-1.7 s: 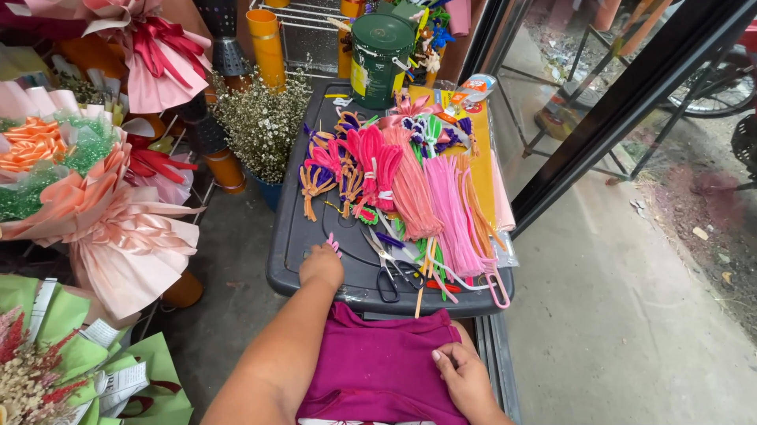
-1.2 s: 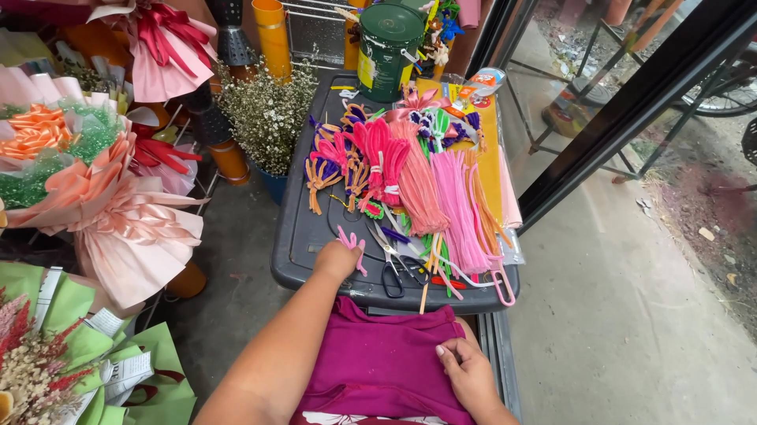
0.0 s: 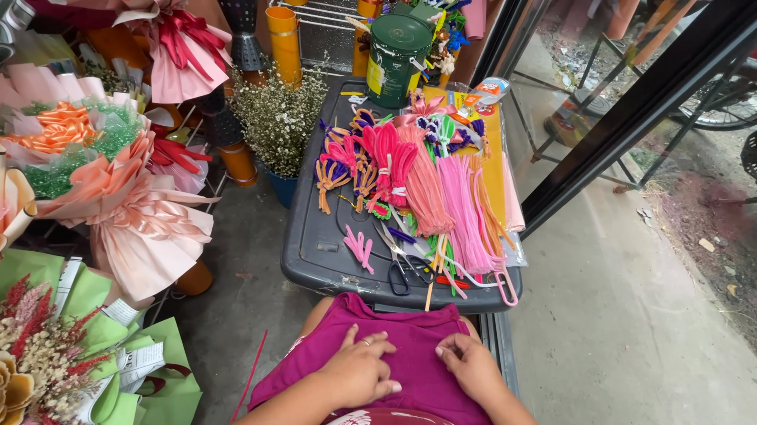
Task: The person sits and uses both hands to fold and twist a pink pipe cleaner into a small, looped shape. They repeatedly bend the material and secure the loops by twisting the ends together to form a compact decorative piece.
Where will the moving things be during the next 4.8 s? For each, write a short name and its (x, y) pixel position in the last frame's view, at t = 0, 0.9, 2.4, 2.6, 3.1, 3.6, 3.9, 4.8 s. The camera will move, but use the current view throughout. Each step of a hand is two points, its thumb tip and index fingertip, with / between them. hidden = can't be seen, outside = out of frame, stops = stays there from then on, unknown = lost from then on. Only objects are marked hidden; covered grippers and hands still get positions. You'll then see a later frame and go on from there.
long pink pipe cleaner: hidden hidden (365, 266) (302, 246) (270, 255) (292, 262) (318, 260) (395, 324)
short folded pink pipe cleaner: hidden hidden hidden hidden (369, 249) (389, 248) (423, 259) (423, 290)
left hand: (398, 389)/(384, 388) (376, 360)/(369, 340) (350, 269)/(363, 258) (291, 249)/(301, 233) (253, 262)/(263, 247) (286, 268)/(285, 256) (314, 268)/(313, 256) (395, 316)/(399, 320)
right hand: (439, 349)/(439, 354) (489, 246)/(484, 249) (469, 278)/(501, 234) (435, 277)/(444, 253) (356, 272)/(361, 260) (398, 260)/(404, 256) (425, 276)/(426, 267) (413, 310)/(435, 261)

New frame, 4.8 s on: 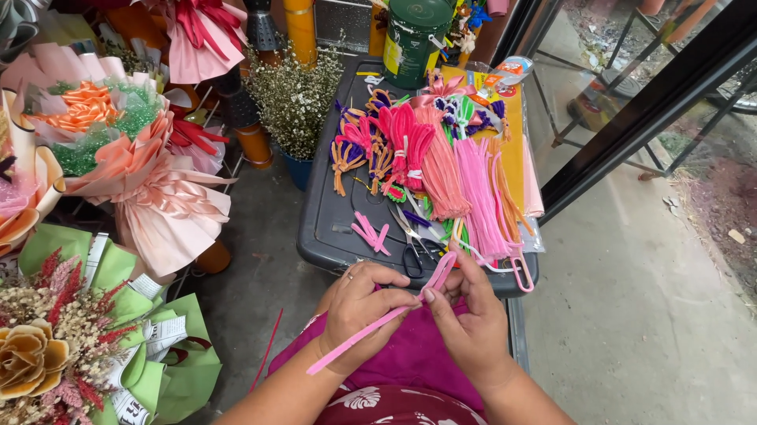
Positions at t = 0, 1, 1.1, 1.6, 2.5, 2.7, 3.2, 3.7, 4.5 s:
long pink pipe cleaner: (412, 306) (405, 295) (405, 295) (413, 286) (415, 291) stops
short folded pink pipe cleaner: (440, 274) (410, 322) (407, 318) (408, 314) (407, 320) (409, 320) (423, 297) (423, 303) (421, 305)
left hand: (412, 298)/(416, 302) (414, 292)/(407, 292) (415, 292)/(408, 291) (417, 287)/(416, 287) (420, 291)/(417, 290) (422, 291)/(415, 289) (422, 297)/(415, 293) (429, 305)/(424, 298) (424, 293)/(418, 293)
right hand: (429, 293)/(453, 245) (415, 300)/(418, 293) (417, 301)/(423, 292) (424, 297)/(424, 291) (428, 296)/(432, 296) (439, 292)/(432, 292) (434, 297)/(435, 291) (430, 305)/(432, 301) (429, 300)/(432, 294)

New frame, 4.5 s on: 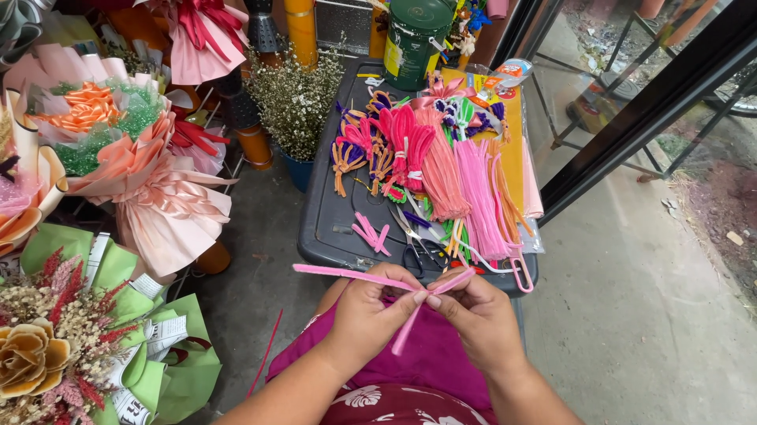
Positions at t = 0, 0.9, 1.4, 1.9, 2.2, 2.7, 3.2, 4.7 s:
long pink pipe cleaner: (418, 290) (425, 297) (437, 276) (408, 299) (383, 302) (289, 265) (306, 252) (414, 292)
short folded pink pipe cleaner: (421, 303) (429, 333) (436, 302) (406, 328) (385, 316) (351, 298) (318, 279) (429, 309)
short folded pink pipe cleaner: hidden hidden hidden hidden (375, 238) (380, 238) (392, 237) (463, 267)
left hand: (424, 291)/(419, 291) (430, 301)/(423, 286) (440, 313)/(431, 329) (416, 306)/(422, 307) (391, 310)/(394, 310) (301, 266)/(316, 271) (315, 254)/(333, 257) (427, 287)/(427, 285)
right hand: (429, 299)/(432, 292) (431, 309)/(435, 292) (445, 284)/(447, 292) (419, 301)/(405, 296) (393, 303)/(400, 295) (379, 247)/(374, 237) (397, 243)/(400, 228) (445, 287)/(448, 273)

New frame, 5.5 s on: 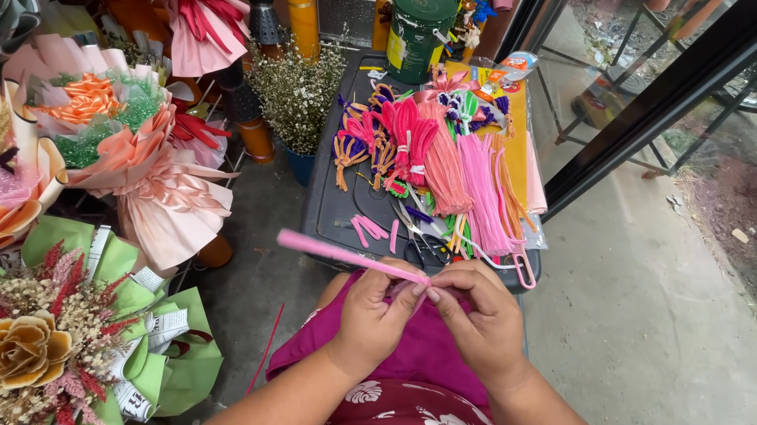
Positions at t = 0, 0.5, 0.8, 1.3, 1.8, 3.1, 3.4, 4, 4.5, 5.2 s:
long pink pipe cleaner: (416, 279) (418, 278) (418, 274) (421, 280) (427, 291) (427, 290) (426, 283) (431, 279) (407, 258) (413, 280)
short folded pink pipe cleaner: (416, 300) (410, 310) (407, 315) (409, 322) hidden (420, 325) (422, 318) (426, 298) (417, 283) (361, 270)
short folded pink pipe cleaner: (426, 284) (441, 289) (429, 284) (432, 263) (444, 269) (433, 326) (428, 315) (432, 295) (424, 283) (369, 268)
left hand: (423, 284)/(424, 280) (422, 283)/(427, 281) (426, 285)/(426, 279) (428, 290)/(438, 274) (437, 296)/(437, 271) (430, 296)/(450, 302) (434, 304)/(445, 306) (436, 301)/(431, 326) (422, 287)/(440, 294) (420, 291)/(420, 257)
right hand: (432, 291)/(433, 284) (434, 293)/(438, 282) (435, 283)/(437, 277) (435, 284)/(443, 279) (444, 296)/(442, 289) (441, 293)/(439, 289) (438, 286)/(441, 287) (435, 285)/(436, 286) (456, 276)/(458, 234) (419, 286)/(415, 296)

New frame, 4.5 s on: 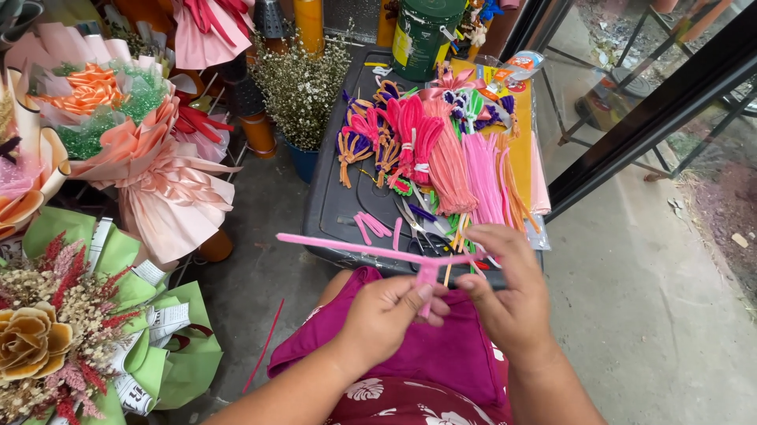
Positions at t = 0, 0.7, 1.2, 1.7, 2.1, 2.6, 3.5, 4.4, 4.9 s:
long pink pipe cleaner: (414, 257) (420, 280) (321, 227) (318, 232) (369, 231) (413, 265) (460, 309) (436, 316) (431, 285)
short folded pink pipe cleaner: (423, 283) (367, 269) (329, 258) (332, 260) (371, 268) (419, 297) (469, 314) (441, 314) (425, 314)
short folded pink pipe cleaner: (432, 283) (377, 268) (340, 257) (342, 258) (382, 266) (421, 296) (476, 311) (447, 311) (430, 312)
short folded pink pipe cleaner: (397, 233) (397, 233) (397, 233) (399, 223) (402, 233) (434, 249) (517, 294) (455, 338) (448, 292)
left hand: (429, 288)/(446, 295) (428, 292)/(428, 257) (321, 222)/(332, 222) (333, 231)/(333, 230) (375, 234)/(379, 236) (421, 273)/(421, 273) (458, 306)/(466, 302) (452, 307)/(448, 299) (432, 286)/(437, 290)
right hand: (464, 277)/(467, 235) (426, 286)/(422, 296) (408, 235)/(409, 217) (390, 246)/(398, 238) (410, 275)/(402, 260) (451, 280)/(451, 275) (496, 297)/(524, 297) (455, 315)/(466, 295) (449, 306)/(454, 282)

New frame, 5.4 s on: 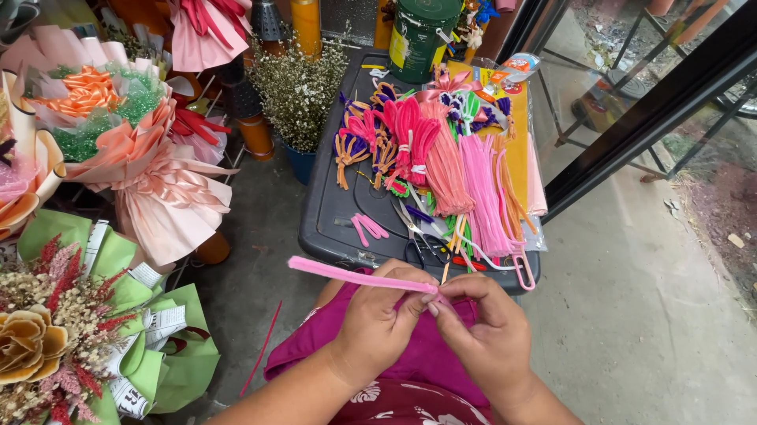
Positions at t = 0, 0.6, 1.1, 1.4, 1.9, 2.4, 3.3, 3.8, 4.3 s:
long pink pipe cleaner: (428, 289) (437, 293) (431, 283) (430, 282) (424, 283) (427, 288) (433, 291) (433, 301) (432, 306)
short folded pink pipe cleaner: (422, 319) (427, 323) (412, 297) (413, 296) (412, 322) (414, 323) (417, 327) (410, 336) (406, 336)
short folded pink pipe cleaner: (428, 318) (432, 323) (420, 303) (420, 302) (417, 322) (419, 323) (421, 327) hidden hidden
short folded pink pipe cleaner: (442, 300) (455, 324) (451, 307) (449, 307) (432, 295) (433, 297) (441, 295) (446, 290) (450, 293)
left hand: (431, 292)/(436, 287) (434, 298)/(438, 292) (433, 290)/(432, 287) (432, 291)/(428, 284) (430, 293)/(429, 295) (431, 294)/(419, 297) (434, 296)/(443, 291) (434, 303)/(443, 297) (438, 304)/(441, 302)

